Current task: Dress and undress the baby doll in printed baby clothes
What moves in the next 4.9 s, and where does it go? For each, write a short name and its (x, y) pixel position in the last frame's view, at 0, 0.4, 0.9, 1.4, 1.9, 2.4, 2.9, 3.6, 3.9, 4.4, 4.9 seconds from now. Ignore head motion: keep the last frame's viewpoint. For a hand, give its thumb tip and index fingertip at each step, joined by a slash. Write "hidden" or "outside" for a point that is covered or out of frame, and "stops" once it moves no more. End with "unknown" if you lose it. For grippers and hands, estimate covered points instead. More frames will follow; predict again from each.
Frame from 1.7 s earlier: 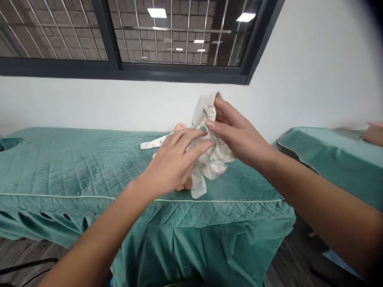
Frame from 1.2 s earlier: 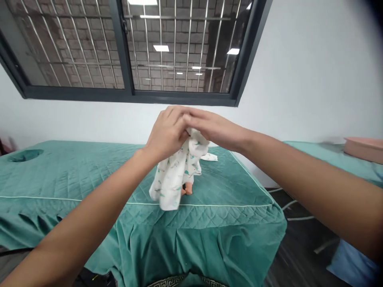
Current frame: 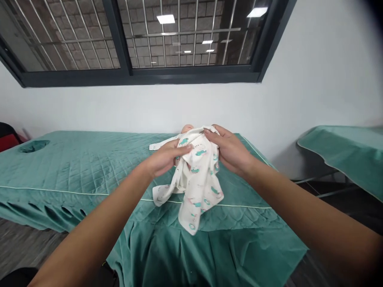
white printed baby pants: (196, 175) (192, 178) (186, 179) (188, 196) (188, 198) (192, 179) (191, 169) (188, 167) stops
left hand: (194, 145)/(196, 144) (199, 149)/(204, 154) (193, 156)/(194, 157) (192, 180)/(196, 175) (195, 180)/(200, 178) (198, 157)/(196, 158) (195, 149)/(193, 148) (189, 148)/(189, 146) (188, 151)/(185, 156) (189, 153)/(186, 156) (184, 148)/(183, 152)
right hand: (203, 130)/(205, 137) (202, 140)/(197, 144) (195, 164)/(192, 165) (202, 183)/(202, 184) (201, 182)/(200, 180) (204, 163)/(203, 161) (205, 155)/(203, 153) (188, 148)/(194, 150) (190, 149)/(194, 149) (188, 150)/(192, 152) (186, 158)/(186, 158)

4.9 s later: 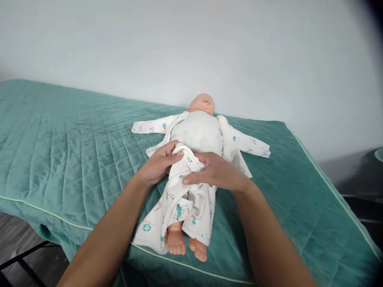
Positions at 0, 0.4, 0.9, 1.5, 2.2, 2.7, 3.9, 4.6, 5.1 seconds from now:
white printed baby pants: (184, 199) (191, 194) (190, 194) (189, 196) (191, 195) (190, 194) (190, 194) (193, 196) (195, 222)
left hand: (186, 152)/(182, 156) (196, 174)/(189, 166) (187, 156)/(185, 160) (188, 157)/(189, 159) (191, 169)/(187, 163) (190, 164)/(185, 164) (192, 166)/(188, 164) (200, 175)/(191, 165) (193, 196)/(193, 196)
right hand: (184, 177)/(186, 171) (199, 159)/(202, 157) (193, 163)/(199, 161) (196, 176)/(196, 160) (193, 157)/(194, 156) (193, 170)/(195, 161) (191, 162)/(194, 159) (191, 163)/(194, 162) (186, 188)/(188, 177)

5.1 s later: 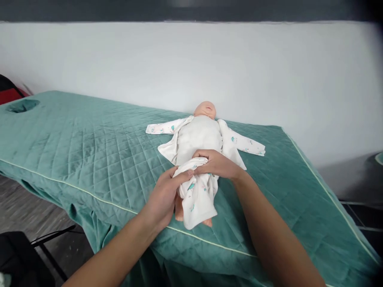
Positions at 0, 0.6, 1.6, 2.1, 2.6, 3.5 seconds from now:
white printed baby pants: (197, 194) (203, 205) (190, 213) (191, 213) (182, 199) (188, 187)
left hand: (196, 170)/(196, 174) (193, 209)/(193, 206) (166, 211)/(167, 210) (169, 209)/(173, 201) (164, 174)/(168, 169) (169, 157)/(175, 151)
right hand: (191, 171)/(193, 165) (196, 179)/(191, 179) (187, 187)/(190, 187) (187, 187)/(190, 186) (185, 187)/(191, 179) (212, 171)/(215, 173)

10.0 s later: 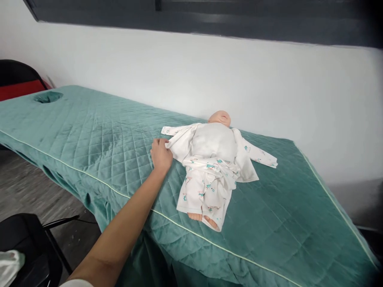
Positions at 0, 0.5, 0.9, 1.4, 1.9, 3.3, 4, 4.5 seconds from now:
white printed baby shirt: (183, 141) (185, 138) (188, 137) (187, 137) (194, 122) stops
left hand: (163, 150)/(168, 142) (177, 151)/(183, 149) (184, 154)/(187, 156) (181, 153)/(185, 152) (194, 160)/(194, 163) (206, 134)/(198, 135) (201, 140)/(196, 141) (200, 140)/(196, 145)

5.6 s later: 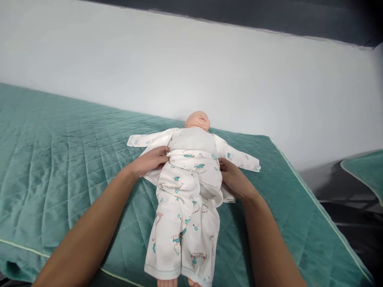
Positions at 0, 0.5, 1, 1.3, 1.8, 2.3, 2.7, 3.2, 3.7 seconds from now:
left hand: (175, 160)/(172, 156) (176, 154)/(177, 150) (170, 167)/(175, 153) (171, 168)/(173, 154) (170, 165)/(167, 154) (175, 166)/(179, 165) (175, 163)/(179, 156) (177, 162)/(181, 154) (177, 166)/(181, 154)
right hand: (210, 173)/(211, 165) (211, 168)/(210, 163) (207, 174)/(207, 162) (205, 174)/(205, 162) (207, 172)/(209, 163) (207, 172)/(205, 161) (207, 167)/(206, 158) (207, 166)/(206, 156) (204, 175)/(207, 159)

